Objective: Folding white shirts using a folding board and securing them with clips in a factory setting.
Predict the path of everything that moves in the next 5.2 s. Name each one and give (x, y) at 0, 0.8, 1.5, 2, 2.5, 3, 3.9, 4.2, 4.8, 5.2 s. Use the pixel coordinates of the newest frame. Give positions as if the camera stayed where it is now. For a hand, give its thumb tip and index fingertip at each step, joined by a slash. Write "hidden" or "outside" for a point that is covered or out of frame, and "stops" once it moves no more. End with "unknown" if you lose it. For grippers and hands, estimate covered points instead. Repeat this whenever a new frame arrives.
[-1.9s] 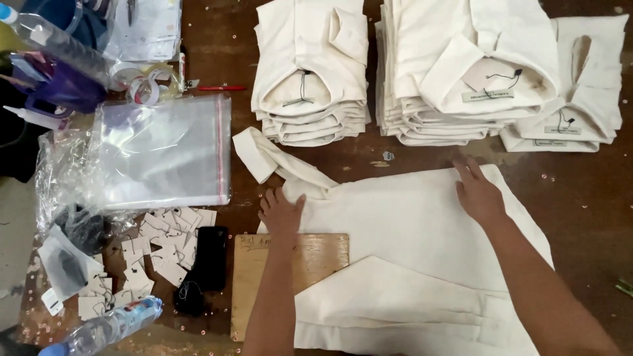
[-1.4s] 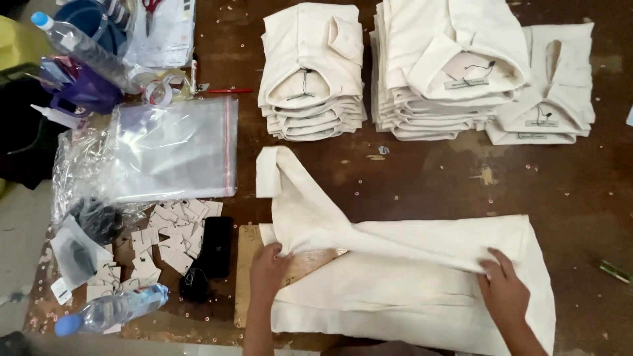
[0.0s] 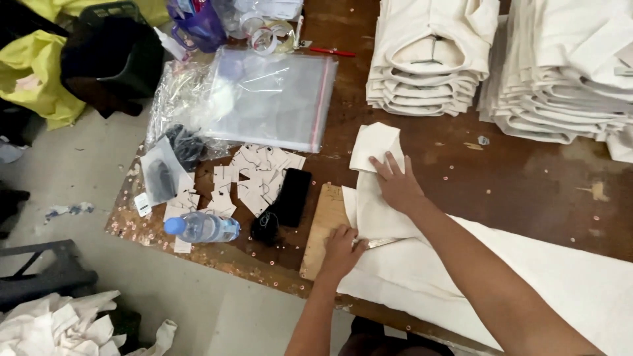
white long-sleeved shirt: (445, 272) (516, 295) (494, 286) (489, 283) (487, 280) (503, 293) (490, 292) (483, 286) (471, 287) (481, 296)
left hand: (366, 243)/(357, 239) (405, 263)/(411, 259) (377, 260)/(378, 244) (457, 277)/(447, 245) (491, 277)/(476, 261) outside outside outside outside outside
right hand: (383, 193)/(380, 176) (484, 315)/(470, 310) (430, 268)/(428, 255) (444, 237)/(442, 216) (605, 288)/(609, 263) outside outside (599, 271)/(593, 268) (624, 341)/(604, 326) (603, 338)/(575, 326)

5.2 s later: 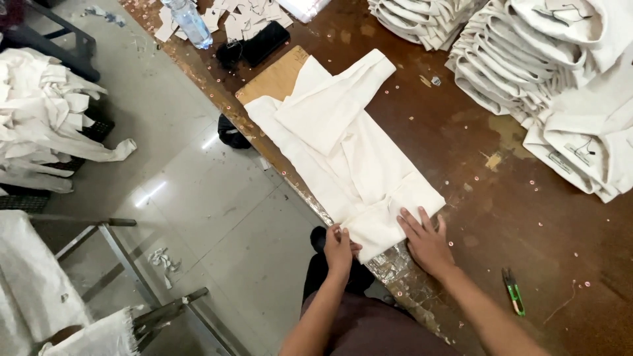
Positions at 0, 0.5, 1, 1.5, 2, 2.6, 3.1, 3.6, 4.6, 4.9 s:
white long-sleeved shirt: (344, 160) (343, 159) (331, 136) (288, 98) (282, 84) (287, 53) (309, 128) (314, 133) (318, 135) (320, 128)
wooden folding board: (275, 77) (275, 77) (275, 77) (275, 77) (275, 77) (300, 85) (361, 178) (361, 178) (372, 186) (368, 180)
left hand: (345, 231)/(340, 226) (373, 266)/(362, 234) (341, 226)/(344, 204) (247, 95)/(252, 101) (237, 89)/(236, 98) (223, 92)/(224, 89) (276, 179)/(277, 180) (282, 170)/(277, 168) (288, 174)/(284, 175) (309, 175)/(311, 177)
right hand: (411, 240)/(397, 220) (409, 240)/(399, 217) (384, 196)/(380, 200) (273, 65)/(276, 69) (299, 41)/(305, 45) (327, 49)/(324, 49) (344, 137)/(341, 136) (336, 131)/(333, 109) (349, 194)/(347, 198) (353, 183)/(351, 182)

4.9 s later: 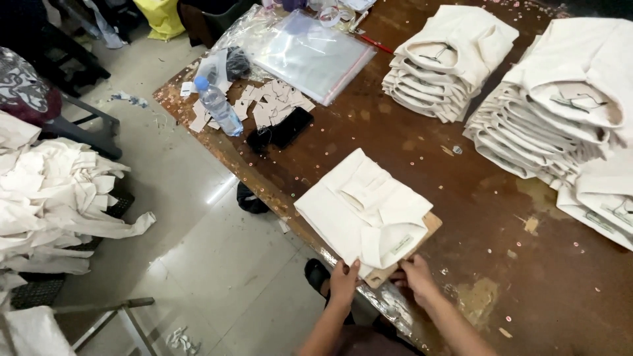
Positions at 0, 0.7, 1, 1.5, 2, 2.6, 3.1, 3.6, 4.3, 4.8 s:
white long-sleeved shirt: (362, 210) (359, 206) (363, 208) (371, 200) (378, 208) (380, 216) (380, 216) (380, 216) (380, 216) (378, 225)
wooden folding board: (405, 249) (498, 275) (490, 245) stops
paper hang tag with black string: hidden hidden hidden hidden hidden (277, 95) (317, 179) (355, 238) (366, 241) (380, 258)
left hand: (358, 259)/(358, 259) (356, 261)/(358, 264) (339, 247)/(342, 251) (292, 185)/(293, 186) (274, 115)/(273, 113) (285, 108)/(285, 103) (324, 187)/(331, 185) (369, 249)/(372, 245) (374, 250)/(373, 240) (384, 271)/(385, 259)
right hand: (401, 262)/(398, 261) (540, 326)/(548, 330) (415, 251)/(422, 228) (312, 198)/(316, 179) (310, 187)/(313, 165) (314, 192)/(316, 168) (337, 232)/(341, 210) (380, 270)/(378, 251) (410, 269)/(403, 275) (429, 243)/(427, 258)

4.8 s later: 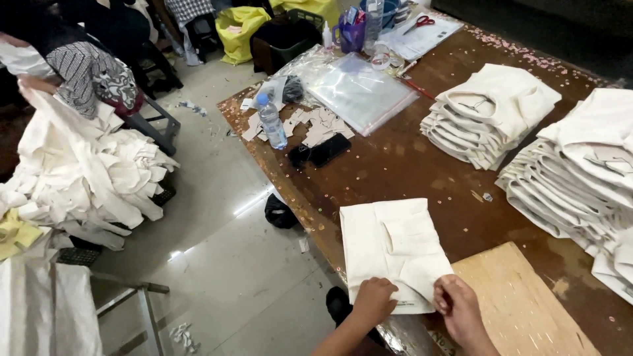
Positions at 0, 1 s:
paper hang tag with black string: (393, 289) (416, 330)
left hand: (395, 303)/(397, 292) (397, 316)/(405, 309)
right hand: (443, 282)/(439, 295) (417, 310)/(418, 312)

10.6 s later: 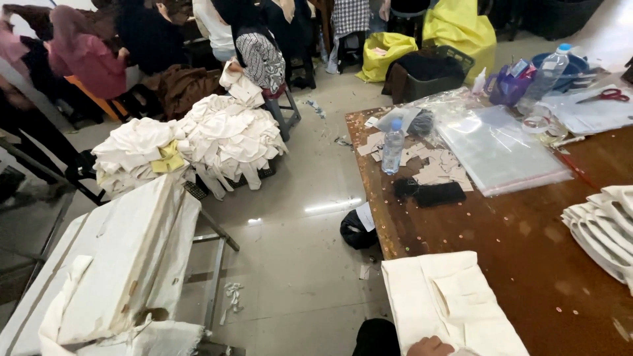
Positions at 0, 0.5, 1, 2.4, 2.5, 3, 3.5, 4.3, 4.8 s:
white long-sleeved shirt: hidden (448, 312) (450, 309) (462, 319) (466, 315) (491, 297) (494, 294) (477, 290) outside

